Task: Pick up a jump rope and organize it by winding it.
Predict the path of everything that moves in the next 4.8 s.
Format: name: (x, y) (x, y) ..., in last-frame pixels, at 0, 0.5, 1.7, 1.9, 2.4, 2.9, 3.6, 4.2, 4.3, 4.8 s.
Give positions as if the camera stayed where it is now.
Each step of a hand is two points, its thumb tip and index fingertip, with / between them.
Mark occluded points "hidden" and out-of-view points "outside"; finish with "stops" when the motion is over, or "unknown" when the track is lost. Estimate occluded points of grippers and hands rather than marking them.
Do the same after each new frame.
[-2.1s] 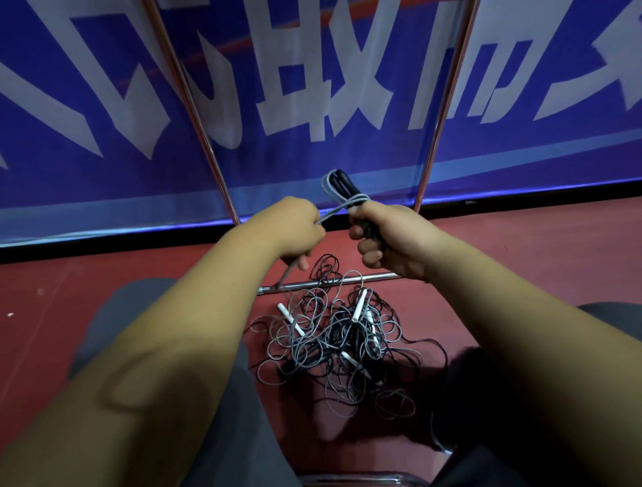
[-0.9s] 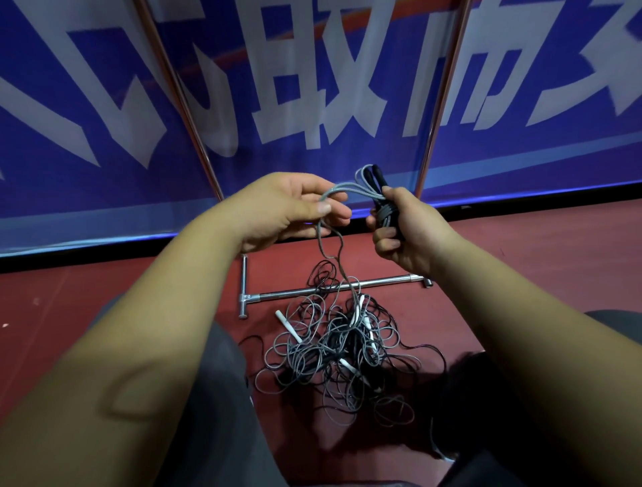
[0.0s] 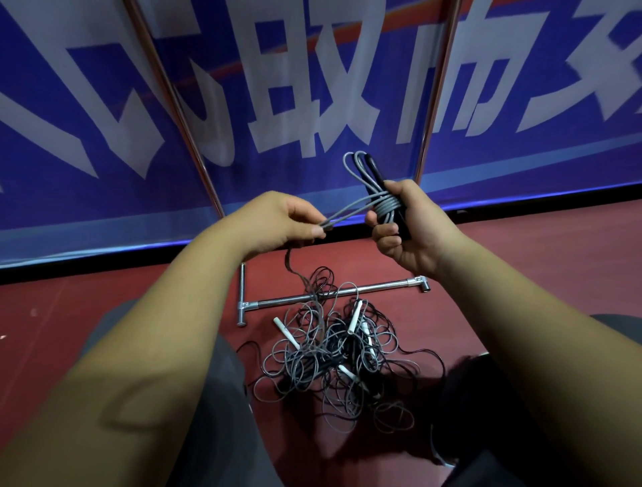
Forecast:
gray jump rope with black handles: (386, 203) (380, 210) (357, 248) (354, 285) (366, 251) (368, 224) (382, 207) (382, 205) (373, 209) (354, 283)
left hand: (320, 232)/(325, 227) (313, 242)/(313, 247) (315, 231)/(322, 231) (335, 230)/(339, 227) (329, 231)/(338, 222) (321, 222)/(325, 236) (323, 227)/(314, 240) (308, 254)/(316, 246) (307, 246)/(314, 239) (333, 222)/(331, 220)
right hand: (384, 187)/(376, 206) (370, 189)/(361, 205) (344, 245)/(336, 261) (339, 289)/(363, 300) (353, 248)/(359, 249) (360, 200)/(361, 226) (372, 190)/(377, 204) (373, 192)/(373, 204) (366, 195)/(367, 209) (338, 277)/(358, 298)

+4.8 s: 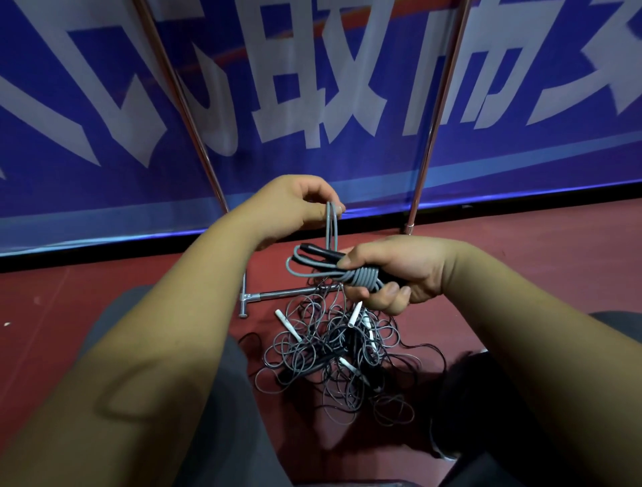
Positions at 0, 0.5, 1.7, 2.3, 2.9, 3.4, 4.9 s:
gray jump rope with black handles: (358, 275) (371, 229) (375, 217) (359, 271) (357, 272) (359, 283) (374, 228)
left hand: (338, 213)/(336, 211) (326, 231)/(332, 225) (325, 239)/(332, 238) (319, 231)/(327, 231) (315, 248)/(326, 245) (331, 245)/(337, 238) (337, 243)/(337, 241)
right hand: (342, 269)/(362, 291) (361, 217)/(366, 227) (367, 200)/(371, 218) (343, 259)/(359, 302) (341, 264)/(348, 282) (342, 276)/(358, 299) (364, 206)/(352, 226)

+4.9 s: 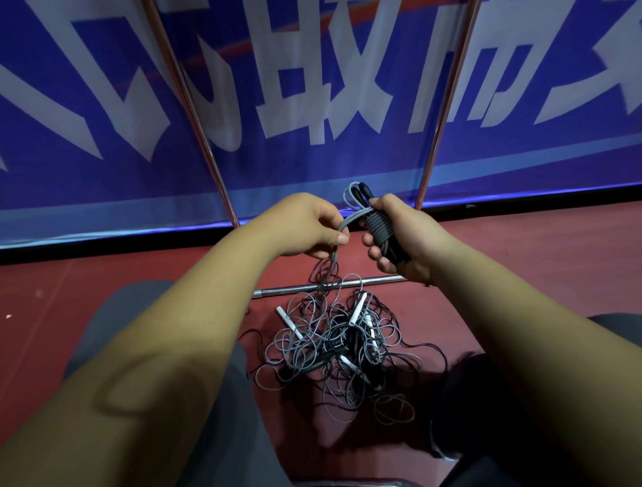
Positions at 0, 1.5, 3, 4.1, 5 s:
gray jump rope with black handles: (379, 226) (369, 256) (380, 234) (392, 223) (367, 261)
left hand: (341, 241)/(342, 239) (322, 235)/(330, 234) (334, 258)/(341, 246) (337, 237)/(348, 231) (319, 236)/(329, 237)
right hand: (370, 203)/(357, 224) (350, 242)/(341, 267) (371, 207)/(363, 225) (383, 197)/(379, 218) (345, 242)/(336, 272)

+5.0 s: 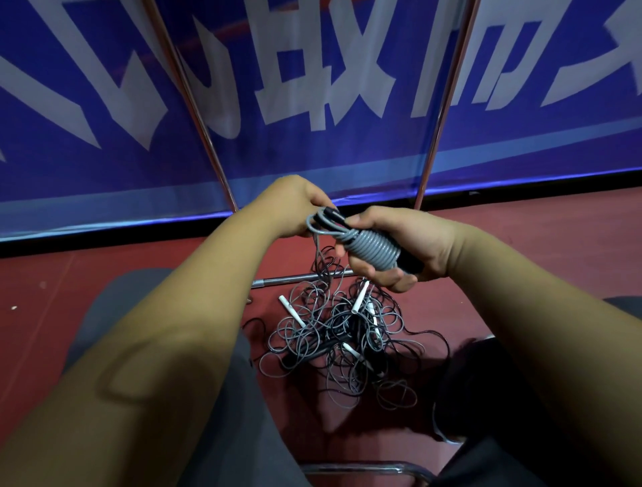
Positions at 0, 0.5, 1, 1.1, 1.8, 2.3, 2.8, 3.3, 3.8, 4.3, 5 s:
gray jump rope with black handles: (370, 246) (369, 258) (373, 230) (372, 226) (386, 216) (370, 240) (369, 257) (372, 235) (383, 227) (379, 228) (384, 219)
left hand: (321, 222)/(331, 223) (345, 198)/(352, 191) (324, 234)/(328, 219) (328, 234)/(323, 224) (331, 212)/(347, 211) (323, 231)/(321, 232) (336, 210)/(349, 203) (338, 236)/(321, 229) (343, 227)/(345, 221) (331, 217)/(328, 224) (328, 233)/(321, 223)
right hand: (347, 226)/(339, 257) (342, 244)/(350, 255) (354, 207)/(352, 220) (355, 194)/(350, 216) (375, 182)/(366, 210) (348, 211)/(341, 243) (340, 232)/(346, 256) (358, 196)/(347, 225) (370, 188)/(356, 215) (366, 193)/(353, 221) (369, 186)/(360, 214)

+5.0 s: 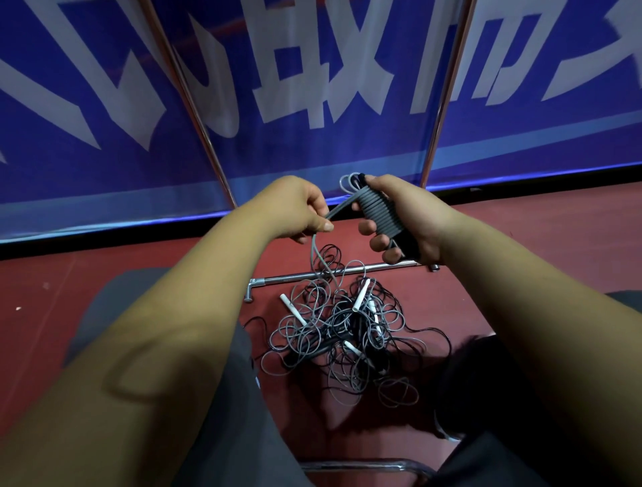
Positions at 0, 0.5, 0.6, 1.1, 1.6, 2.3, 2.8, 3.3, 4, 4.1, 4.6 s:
gray jump rope with black handles: (382, 216) (372, 240) (371, 254) (369, 259) (373, 230) (379, 222) (379, 222) (370, 227) (367, 258) (367, 258) (369, 242)
left hand: (326, 231)/(319, 221) (327, 221)/(330, 222) (331, 221)/(337, 218) (342, 217)/(350, 209) (340, 234)/(337, 216) (344, 207)/(347, 215) (337, 218)/(342, 215) (327, 233)/(325, 226) (336, 221)/(344, 213) (336, 219)/(346, 210) (334, 214)/(344, 206)
right hand: (366, 183)/(358, 211) (343, 217)/(338, 248) (338, 234)/(329, 267) (333, 239)/(338, 254) (351, 196)/(343, 221) (364, 182)/(353, 211) (364, 183)/(351, 215) (352, 195)/(343, 230) (339, 231)/(335, 258) (340, 227)/(338, 256) (351, 206)/(342, 231)

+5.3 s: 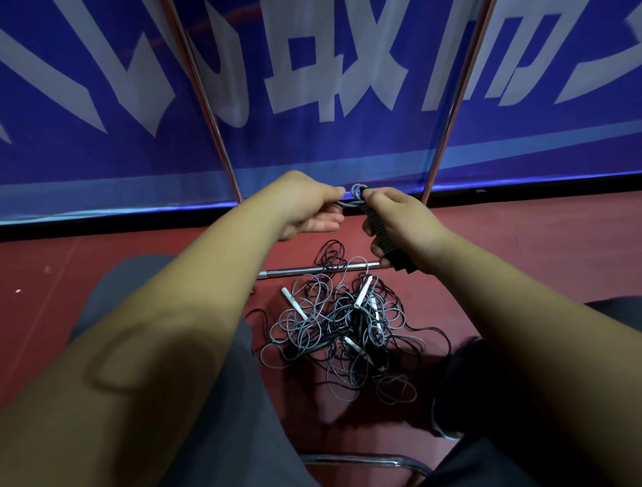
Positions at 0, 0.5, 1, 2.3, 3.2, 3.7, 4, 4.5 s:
gray jump rope with black handles: (382, 233) (377, 235) (377, 232) (381, 238) (359, 236) (319, 193) (264, 88) outside
left hand: (342, 195)/(337, 204) (336, 194)/(339, 189) (340, 201)/(353, 191) (351, 206)/(357, 198) (324, 165)/(324, 163) (298, 121)/(294, 117) outside outside
right hand: (362, 186)/(360, 202) (359, 191)/(355, 205) (368, 188)/(357, 210) (365, 195)/(361, 213) (338, 198)/(333, 211) (298, 144)/(307, 163) (226, 2)/(233, 27) outside

